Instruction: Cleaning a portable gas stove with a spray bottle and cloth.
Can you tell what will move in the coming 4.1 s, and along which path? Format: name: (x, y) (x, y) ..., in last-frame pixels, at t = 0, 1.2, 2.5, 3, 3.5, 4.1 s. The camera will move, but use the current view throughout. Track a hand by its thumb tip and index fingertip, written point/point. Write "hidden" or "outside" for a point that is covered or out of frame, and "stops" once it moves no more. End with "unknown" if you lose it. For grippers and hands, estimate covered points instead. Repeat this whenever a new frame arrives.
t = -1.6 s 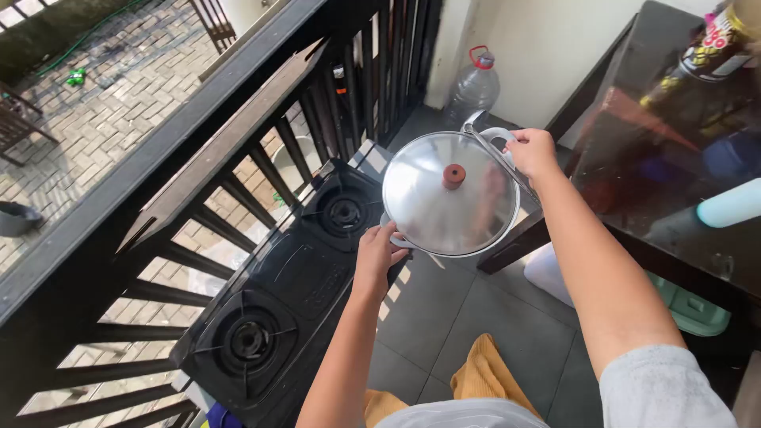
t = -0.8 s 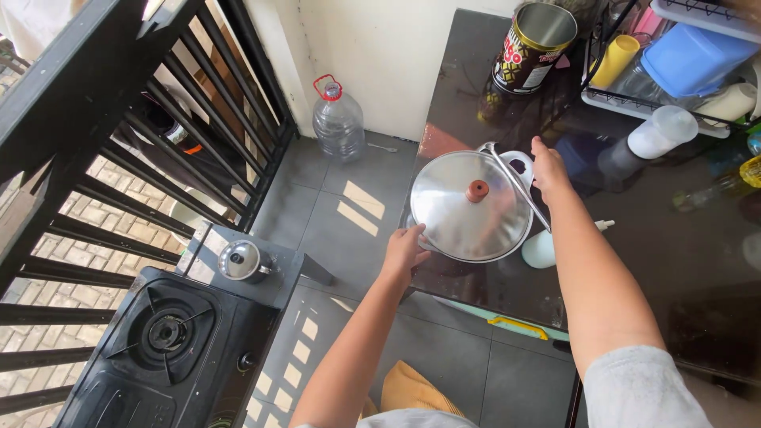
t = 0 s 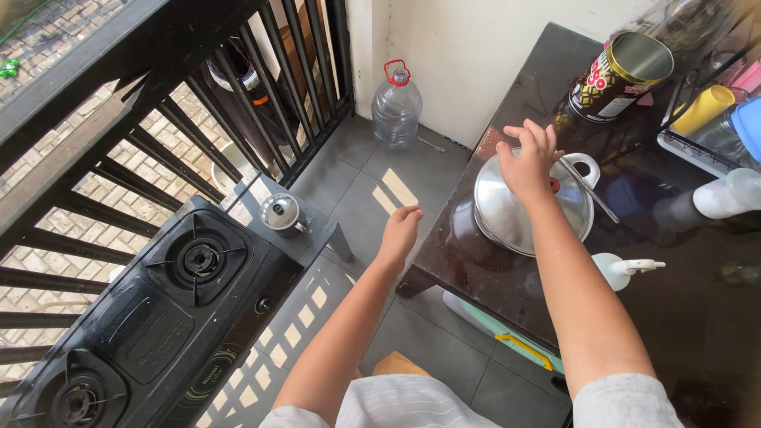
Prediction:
white spray bottle: (614, 271) (392, 242) (170, 411) (185, 376) (232, 322) (239, 319)
black burner pan support: (74, 402) (74, 402) (119, 387) (77, 411) (164, 281) (198, 244)
left hand: (418, 212)/(420, 208) (422, 245)/(396, 210) (173, 401)/(158, 402) (126, 422)/(117, 416) (215, 295)/(209, 291) (237, 270)/(236, 265)
right hand: (498, 146)/(505, 132) (394, 205)/(383, 181) (179, 363)/(195, 345) (196, 327)/(210, 311) (244, 273)/(254, 260) (246, 291)/(252, 279)

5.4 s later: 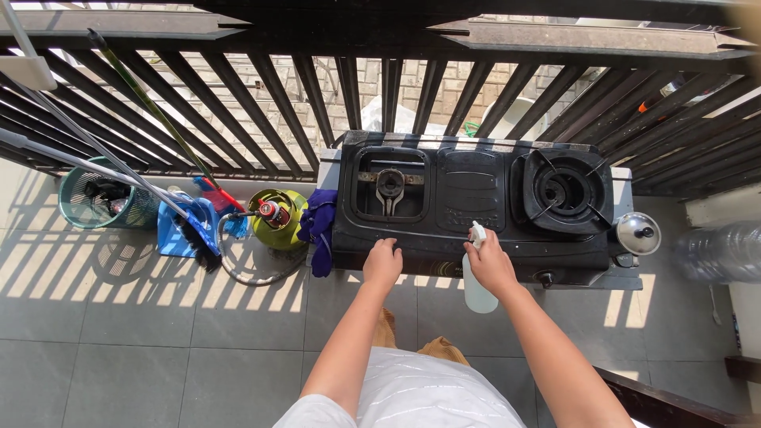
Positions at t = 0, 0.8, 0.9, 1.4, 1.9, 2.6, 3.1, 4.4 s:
white spray bottle: (479, 277) (503, 279) (507, 279) (539, 265) (567, 252) (570, 245) (628, 247) outside
black burner pan support: (564, 191) (564, 191) (564, 191) (564, 191) (552, 164) (569, 155) (651, 137) outside
black burner pan support: (556, 195) (556, 195) (556, 195) (556, 195) (539, 176) (552, 168) (622, 150) outside
left hand: (398, 250)/(394, 240) (441, 234)/(438, 227) (444, 234)/(440, 225) (485, 213)/(477, 210) (515, 201)/(478, 195) (518, 195)/(487, 198) (561, 179)/(549, 172) outside
right hand: (466, 243)/(473, 234) (492, 244)/(499, 236) (495, 243)/(502, 236) (559, 227)/(560, 223) (562, 205)/(568, 212) (574, 200)/(572, 206) (633, 190)/(625, 190) outside

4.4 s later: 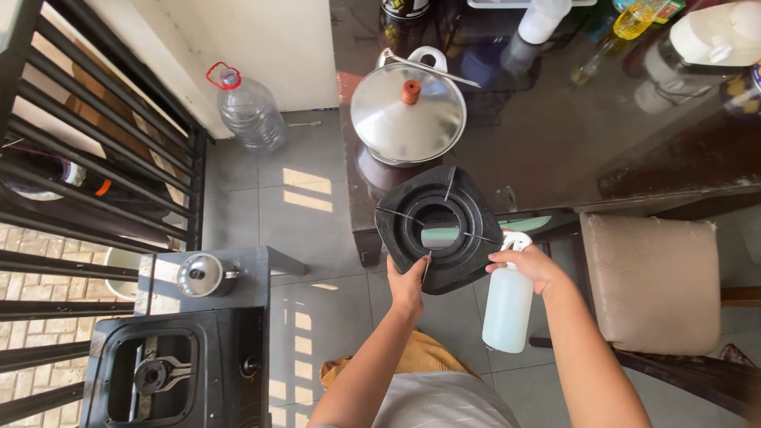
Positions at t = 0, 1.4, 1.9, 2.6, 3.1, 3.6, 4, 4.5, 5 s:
white spray bottle: (509, 301) (365, 281) (302, 362) (323, 349) (297, 354) (287, 359) (268, 408) outside (257, 425)
black burner pan support: (439, 229) (525, 240) hidden hidden hidden hidden hidden hidden hidden
black burner pan support: (439, 233) (526, 245) hidden hidden hidden hidden hidden hidden hidden
black two-burner gas stove: (178, 374) (178, 374) (218, 360) (197, 377) (174, 390) (130, 389) (112, 390) (105, 392) (102, 390)
left hand: (426, 257)/(407, 245) (268, 305)/(270, 298) outside/(272, 427) outside outside outside outside outside outside
right hand: (491, 256)/(489, 238) (320, 260)/(312, 244) (255, 371)/(251, 362) (276, 354)/(274, 342) (255, 345)/(260, 336) (228, 367)/(240, 345) (208, 425)/(227, 400) outside outside/(215, 427)

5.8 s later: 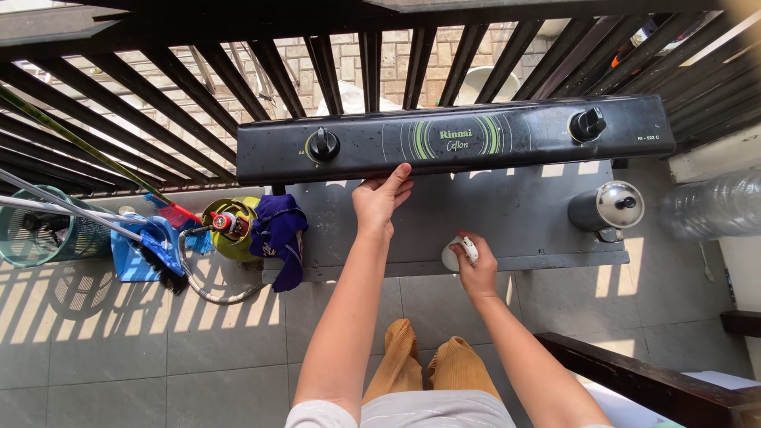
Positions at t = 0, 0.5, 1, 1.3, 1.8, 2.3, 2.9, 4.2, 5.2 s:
white spray bottle: (457, 254) (465, 258) (474, 294) (499, 297) (510, 289) (517, 299) (521, 284) (498, 276) (479, 296)
left hand: (407, 167)/(404, 172) (406, 164)/(403, 169) (402, 161)/(400, 166) (397, 159)/(396, 168) (399, 157)/(397, 169) stops
right hand: (452, 245)/(462, 232) (462, 255)/(470, 229) (474, 281)/(480, 264) (498, 284)/(502, 267) (509, 279)/(518, 263) (518, 295)/(525, 280) (524, 276)/(534, 262) (500, 269)/(511, 250) (483, 290)/(486, 269)

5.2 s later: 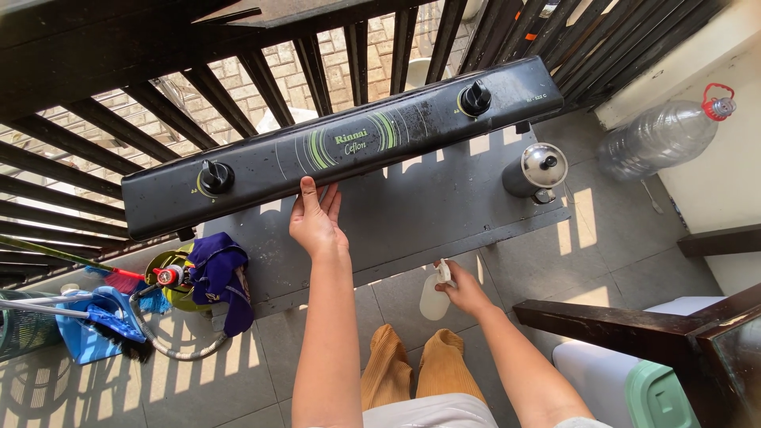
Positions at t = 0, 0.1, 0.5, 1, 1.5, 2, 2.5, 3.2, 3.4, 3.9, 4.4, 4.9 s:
white spray bottle: (435, 292) (434, 286) (426, 286) (412, 284) (397, 296) (363, 310) (325, 333) (306, 341) (316, 338) (329, 340) (318, 332) (309, 309)
black two-burner gas stove: (348, 144) (350, 144) (352, 141) (357, 136) (363, 149) (352, 154) (339, 165) (309, 180) (308, 181) (314, 177) stops
left hand: (305, 179)/(315, 182) (306, 179)/(316, 183) (307, 177)/(316, 181) (312, 177)/(319, 183) (319, 191)/(254, 210) (239, 233)/(238, 208) (203, 254)/(221, 214) (205, 256)/(223, 220) (203, 255)/(223, 221) (200, 253)/(222, 218) stops
right hand: (437, 286)/(436, 264) (435, 285)/(434, 265) (429, 292)/(424, 271) (416, 291)/(412, 272) (401, 299)/(396, 281) (364, 312)/(357, 293) (322, 331)/(316, 309) (301, 340)/(299, 323) (311, 334)/(313, 316) (325, 330)/(328, 311) (315, 320)/(316, 300) (303, 302)/(308, 280)

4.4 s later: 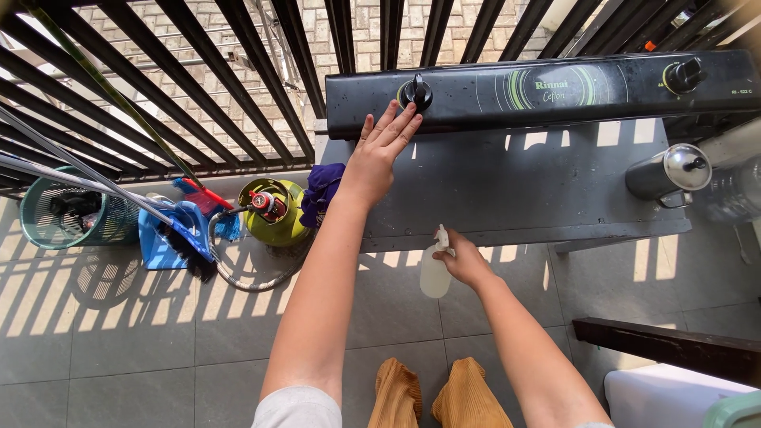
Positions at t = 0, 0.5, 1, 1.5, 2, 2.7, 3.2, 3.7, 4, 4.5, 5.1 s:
white spray bottle: (435, 266) (439, 240) (466, 232) (467, 250) (469, 280) (543, 278) (566, 272) (548, 267) (544, 249) (521, 248) (507, 266)
left hand: (380, 150)/(422, 114) (380, 149)/(421, 113) (386, 146)/(424, 112) (390, 142)/(422, 104) (407, 141)/(420, 102) (413, 140)/(420, 101) stops
right hand: (435, 253)/(437, 236) (437, 230)/(441, 211) (469, 217)/(479, 200) (469, 237)/(476, 222) (470, 265)/(475, 251) (560, 261)/(579, 257) (582, 256)/(598, 247) (557, 249)/(566, 239) (553, 231)/(561, 218) (529, 230)/(536, 218) (513, 258)/(521, 242)

